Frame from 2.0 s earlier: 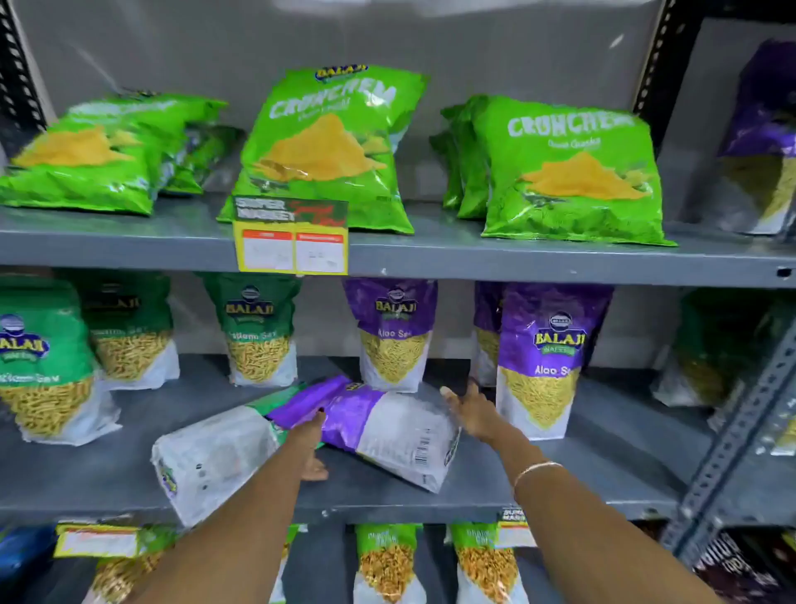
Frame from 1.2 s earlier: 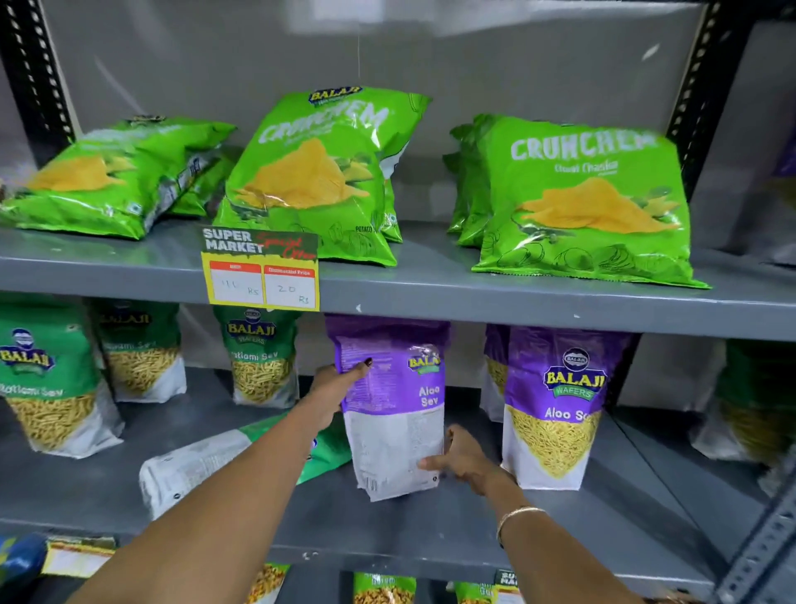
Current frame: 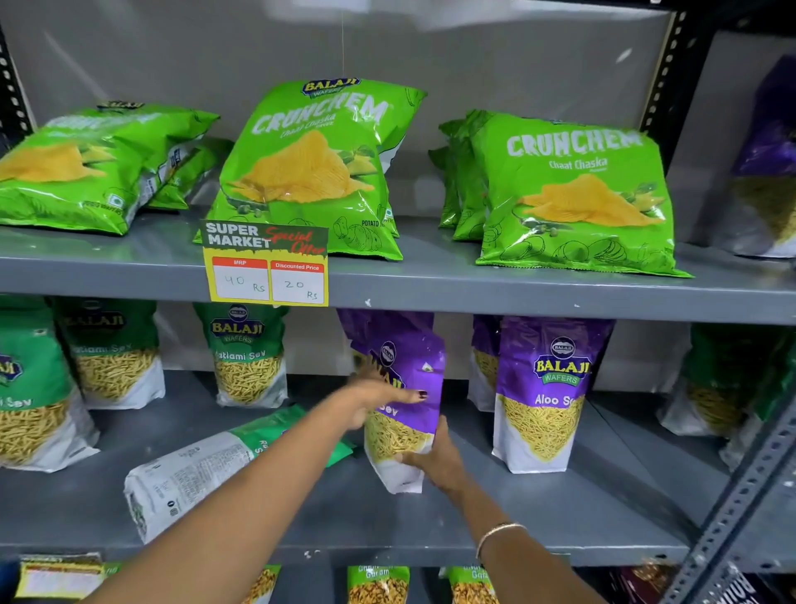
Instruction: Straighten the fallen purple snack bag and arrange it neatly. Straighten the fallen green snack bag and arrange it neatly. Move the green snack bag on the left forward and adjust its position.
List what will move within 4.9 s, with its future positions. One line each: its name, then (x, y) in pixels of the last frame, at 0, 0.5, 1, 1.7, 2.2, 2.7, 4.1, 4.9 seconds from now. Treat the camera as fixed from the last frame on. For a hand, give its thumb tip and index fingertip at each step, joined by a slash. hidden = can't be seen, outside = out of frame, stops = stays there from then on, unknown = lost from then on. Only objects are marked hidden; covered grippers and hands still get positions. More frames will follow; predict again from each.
purple Aloo Sev snack bag: (400, 405) (406, 394) stops
green Ratlami Sev snack bag: (221, 466) (221, 466) (221, 466) (155, 460) (160, 394) (186, 391) (232, 385) (232, 385)
left hand: (424, 395)/(394, 373) (377, 410)/(370, 392) (314, 409)/(287, 402) (179, 465)/(176, 451) (190, 444)/(187, 412) (213, 438)/(204, 410) (103, 431)/(94, 452) outside
right hand: (390, 460)/(416, 426) (421, 452)/(429, 418) (428, 470)/(432, 480) (284, 423)/(284, 423) (242, 367)/(254, 360) (178, 482)/(234, 443) (200, 466)/(217, 469) outside/(53, 430)

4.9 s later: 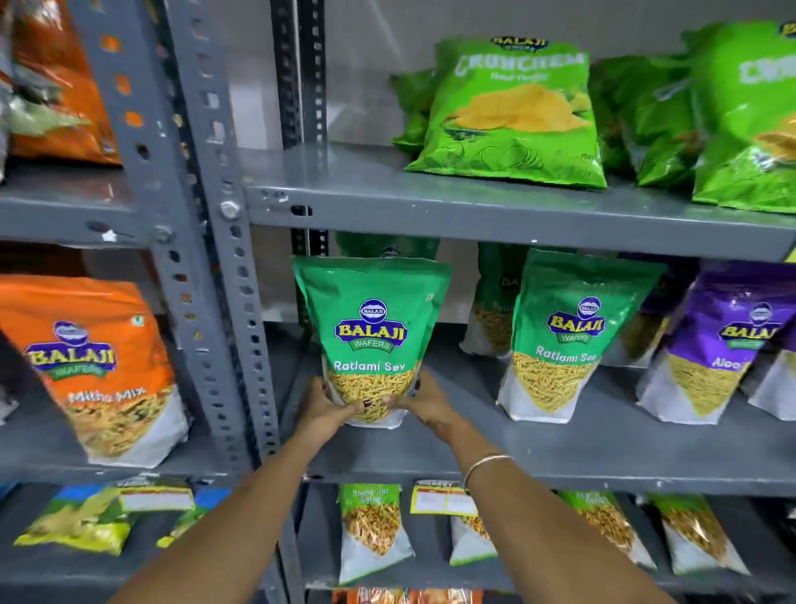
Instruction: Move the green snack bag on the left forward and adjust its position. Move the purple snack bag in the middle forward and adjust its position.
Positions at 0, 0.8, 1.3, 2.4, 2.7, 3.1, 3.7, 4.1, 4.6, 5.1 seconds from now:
purple Aloo Sev snack bag: (718, 346) (718, 346) (718, 346) (718, 346) (718, 346) (718, 346) (728, 356) (769, 381) (780, 389) (781, 388)
green Ratlami Sev snack bag: (567, 336) (567, 336) (567, 336) (573, 373) (568, 374) (546, 381) stops
green Ratlami Sev snack bag: (371, 341) (377, 371) (349, 379) (349, 379) (349, 379) (349, 379) (349, 379) (349, 379) (349, 379) hidden
left hand: (363, 407)/(336, 392) (370, 453)/(332, 427) (491, 444)/(459, 459) (550, 432)/(530, 436) (549, 438)/(520, 436) (634, 473)/(606, 491) (728, 403)/(671, 389) (771, 439)/(709, 418) (773, 448)/(688, 423) outside
right hand: (385, 408)/(402, 375) (390, 447)/(408, 407) (544, 414)/(570, 395) (599, 437)/(601, 405) (602, 441)/(603, 411) (683, 428)/(704, 409) (731, 412)/(734, 390) (770, 446)/(755, 423) (779, 459)/(762, 430) outside

